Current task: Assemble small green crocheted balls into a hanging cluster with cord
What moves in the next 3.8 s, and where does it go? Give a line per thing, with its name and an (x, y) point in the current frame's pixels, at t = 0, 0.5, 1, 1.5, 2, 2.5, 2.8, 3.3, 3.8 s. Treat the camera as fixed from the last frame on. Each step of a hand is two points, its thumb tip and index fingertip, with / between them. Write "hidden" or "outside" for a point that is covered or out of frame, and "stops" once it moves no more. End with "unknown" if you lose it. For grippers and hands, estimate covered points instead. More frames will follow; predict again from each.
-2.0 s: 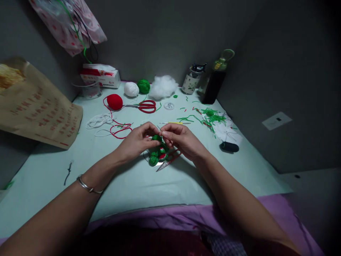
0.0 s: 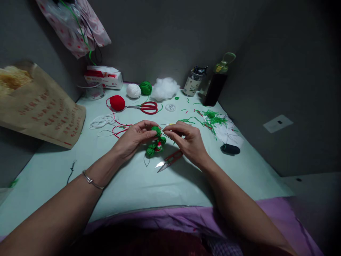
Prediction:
green crocheted ball cluster with cord: (156, 142) (155, 141) (155, 140) (155, 141) (155, 143) (160, 147) (160, 150) (159, 152) (160, 154)
metal yarn needle: (165, 134) (163, 133) (163, 135) (164, 136) (163, 135) (163, 133) (169, 129) (173, 124) (176, 119)
left hand: (160, 132)/(158, 127) (158, 130)/(157, 126) (160, 137)/(158, 128) (163, 139)/(155, 129) (164, 140)/(159, 131) (166, 143)/(159, 134) (168, 142)/(163, 138) (168, 143)/(163, 139) (169, 146)/(168, 141)
right hand: (165, 132)/(163, 133) (166, 133)/(162, 135) (167, 134)/(164, 138) (165, 137)/(165, 137) (162, 138)/(164, 136) (165, 132)/(165, 137) (168, 128)/(170, 133) (172, 123)/(174, 126) (177, 122)/(180, 123)

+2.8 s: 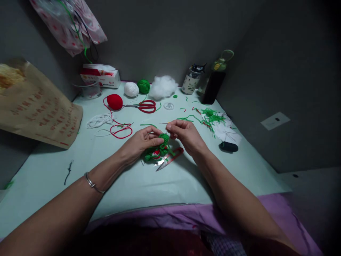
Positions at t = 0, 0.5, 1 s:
metal yarn needle: (167, 127) (171, 123) (174, 118)
right hand: (166, 126)/(168, 131) (170, 122)/(172, 125) (175, 120)/(178, 121)

